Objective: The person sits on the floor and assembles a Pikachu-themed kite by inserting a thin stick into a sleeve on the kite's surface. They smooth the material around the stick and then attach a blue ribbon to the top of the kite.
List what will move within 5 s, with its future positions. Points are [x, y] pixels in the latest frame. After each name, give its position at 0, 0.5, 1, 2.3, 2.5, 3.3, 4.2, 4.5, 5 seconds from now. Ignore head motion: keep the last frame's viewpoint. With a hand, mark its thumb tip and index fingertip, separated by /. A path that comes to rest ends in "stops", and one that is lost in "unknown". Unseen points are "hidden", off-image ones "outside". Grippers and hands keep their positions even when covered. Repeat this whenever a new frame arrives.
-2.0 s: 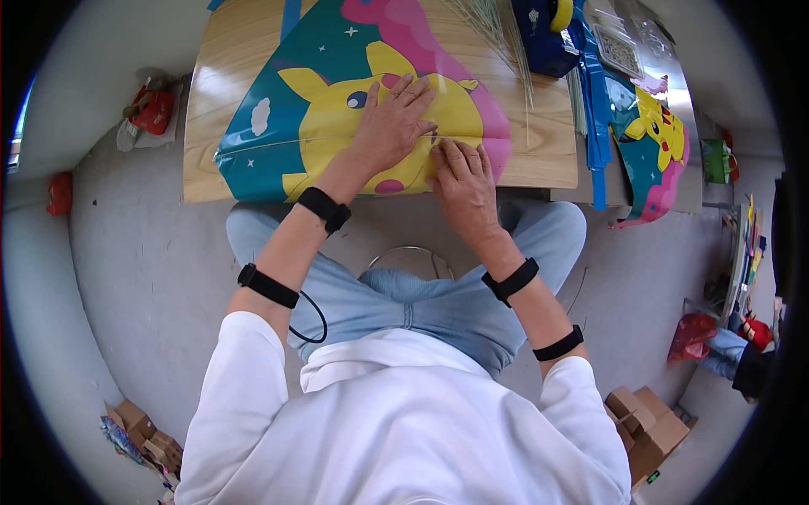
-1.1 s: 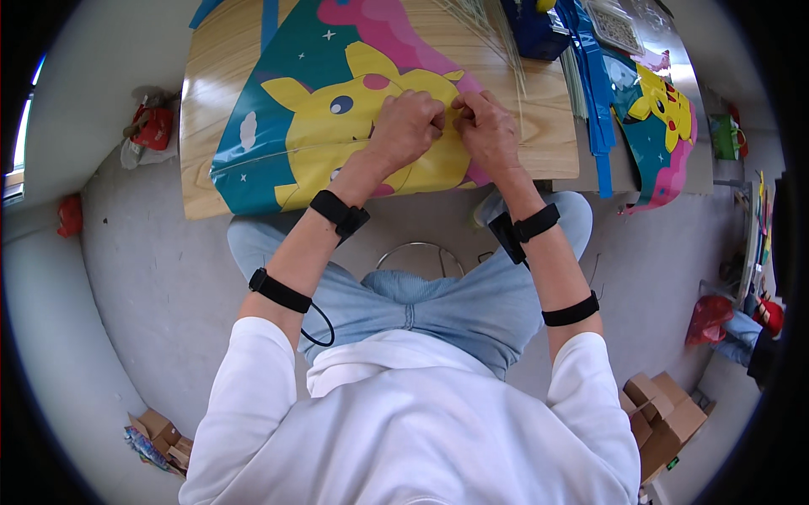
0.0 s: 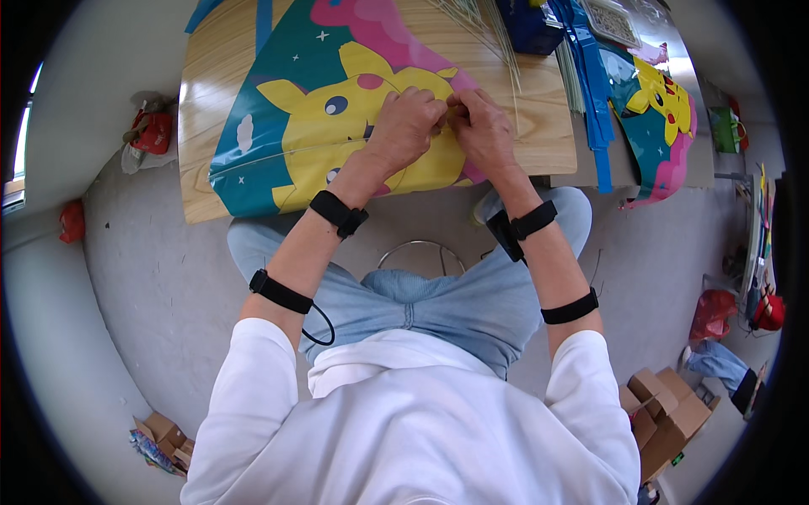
left hand: [433, 126]/[437, 125] [417, 127]/[414, 123] [421, 131]/[419, 126] [414, 134]/[410, 130] [418, 135]/[410, 131] [391, 132]/[388, 122] [332, 141]/[334, 142] [339, 146]/[340, 148] [341, 149]/[343, 151]
right hand: [460, 116]/[455, 104] [458, 117]/[455, 104] [459, 115]/[454, 105] [456, 113]/[453, 102] [446, 121]/[444, 113] [443, 127]/[440, 120] [442, 113]/[440, 102] [410, 100]/[403, 73] [423, 113]/[415, 96]

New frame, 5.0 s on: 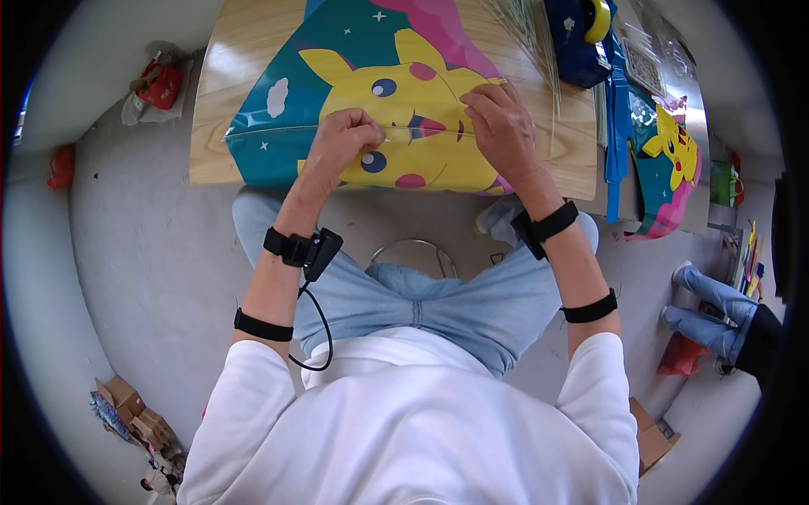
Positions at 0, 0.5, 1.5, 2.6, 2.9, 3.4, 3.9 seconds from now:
left hand: [378, 134]/[378, 137] [379, 133]/[378, 137] [380, 139]/[380, 139] [410, 150]/[407, 147] stops
right hand: [468, 116]/[463, 98] [462, 142]/[454, 119] [482, 131]/[484, 129] [479, 129]/[464, 116] stops

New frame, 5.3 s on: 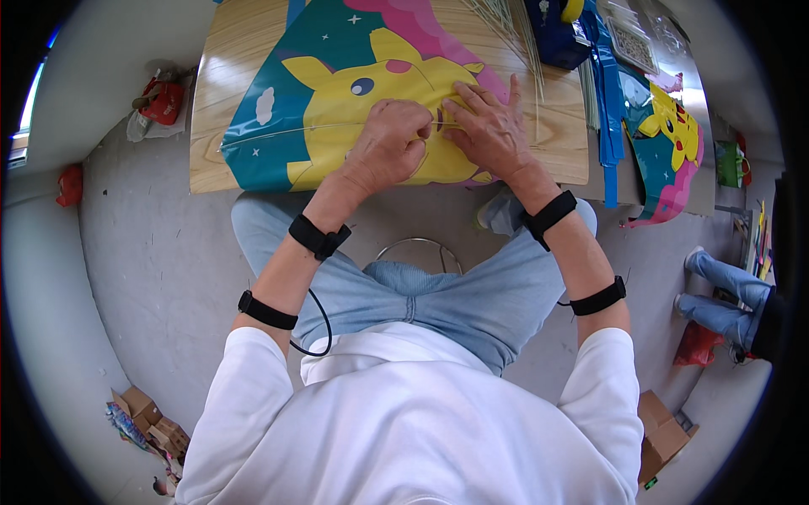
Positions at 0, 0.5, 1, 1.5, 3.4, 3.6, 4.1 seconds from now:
left hand: [414, 138]/[421, 132] [404, 112]/[403, 112] [381, 117]/[383, 115] [386, 120]/[389, 117] [440, 119]/[439, 118] [432, 118]/[438, 112] [391, 124]/[393, 119]
right hand: [452, 130]/[448, 104] [452, 130]/[449, 105] [454, 128]/[450, 106] [467, 114]/[450, 105] [461, 115]/[449, 100] [463, 113]/[450, 100] [466, 110]/[451, 102]

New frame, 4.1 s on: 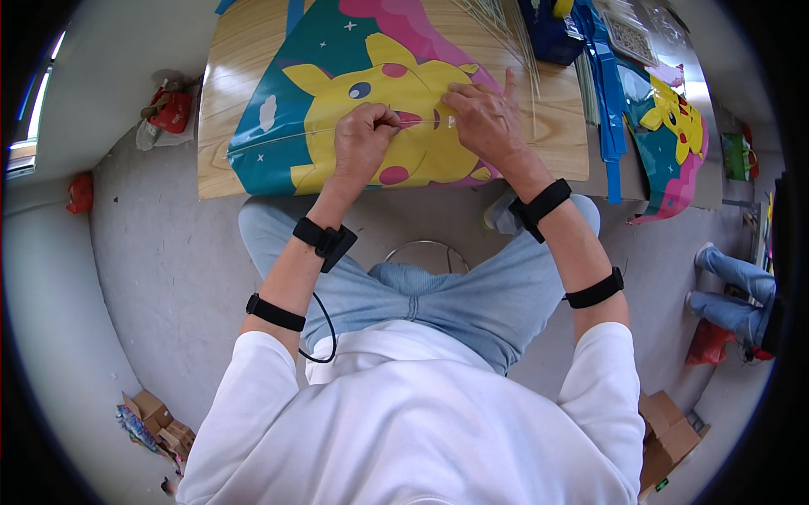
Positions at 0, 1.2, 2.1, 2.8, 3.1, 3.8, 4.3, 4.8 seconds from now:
thin kite stick: [367, 126] [362, 126] [377, 125] [348, 126] [353, 127] [353, 127] stops
left hand: [390, 128]/[393, 123] [411, 122]/[409, 118] [375, 131]/[373, 125] [300, 133]/[299, 131] [251, 148]/[245, 147] [245, 148]/[237, 145] [241, 150]/[237, 145] [237, 156]/[232, 156]
right hand: [464, 110]/[449, 104] [439, 126]/[435, 123] [482, 119]/[480, 118] [424, 124]/[423, 115] [429, 124]/[429, 114] [420, 125]/[428, 120] [511, 127]/[519, 126] [524, 128]/[521, 145]

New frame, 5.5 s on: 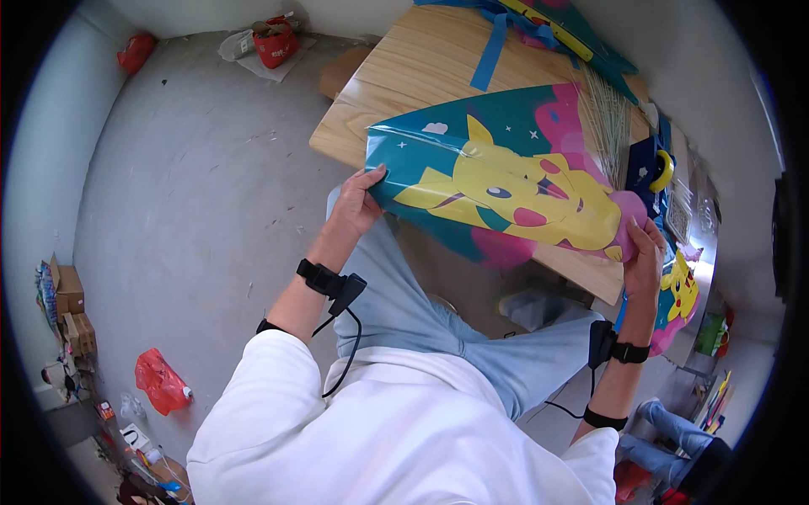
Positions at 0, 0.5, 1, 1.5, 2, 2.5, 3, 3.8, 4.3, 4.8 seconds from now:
Pikachu kite sheet: [508, 177] [515, 163] [444, 135] [650, 194] [649, 300] [644, 309] [618, 308] [579, 306] [596, 296] [614, 281]
left hand: [380, 163]/[387, 162] [347, 133]/[357, 129] [459, 113]/[442, 89] [651, 293]/[677, 217] [730, 181]/[755, 139] [754, 147]/[719, 144] [700, 169]/[679, 140] [640, 156]/[640, 147] [610, 174]/[607, 159] [627, 188]/[619, 175]
right hand: [633, 219]/[631, 213] [708, 161]/[705, 147] [627, 128]/[636, 117] [694, 135]/[686, 119] [709, 207]/[702, 177] [668, 213]/[682, 215] [656, 203]/[674, 209] [633, 204]/[631, 203] [663, 204]/[655, 207] [647, 198]/[646, 199]

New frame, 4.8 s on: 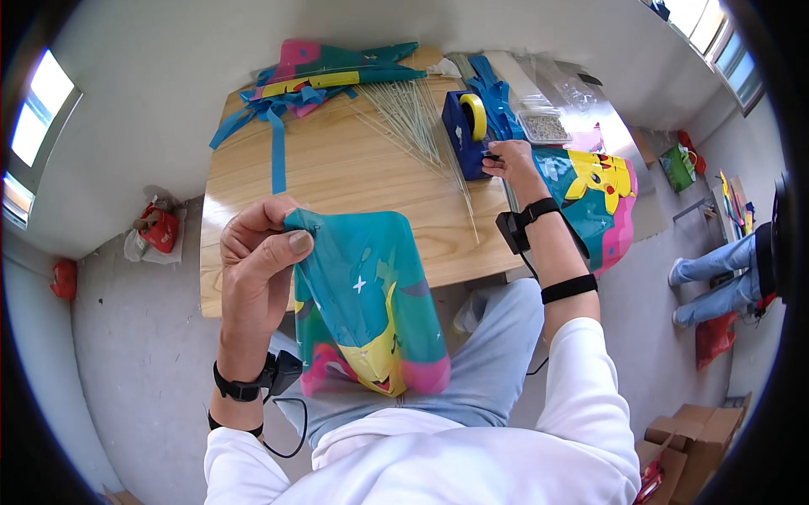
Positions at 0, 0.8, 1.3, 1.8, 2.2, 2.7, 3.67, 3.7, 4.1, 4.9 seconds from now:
Pikachu kite sheet: [367, 309] [379, 308] [368, 306] [355, 324] [350, 338] [355, 339] [366, 331] [365, 331] [357, 322] [362, 328]
piece of clear tape: hidden [490, 176] [490, 181] [392, 203] [371, 227] [381, 222] [386, 210] [382, 208] [358, 204] [393, 223]
left hand: [301, 236]/[294, 230] [326, 245]/[316, 233] [332, 244]/[326, 229] [360, 236]/[364, 215] [350, 252]/[365, 223] [363, 250]/[374, 225] [380, 247]/[383, 233] [379, 245]/[382, 233] [351, 229]/[358, 219] [374, 262]/[368, 248]
right hand: [488, 144]/[490, 144] [497, 163]/[495, 173] [492, 181]/[492, 181] [403, 188]/[419, 177] [408, 204]/[396, 200] [409, 201]/[398, 198] [370, 198]/[394, 198] [365, 196]/[391, 199] [390, 229]/[354, 187] [377, 194]/[380, 195]

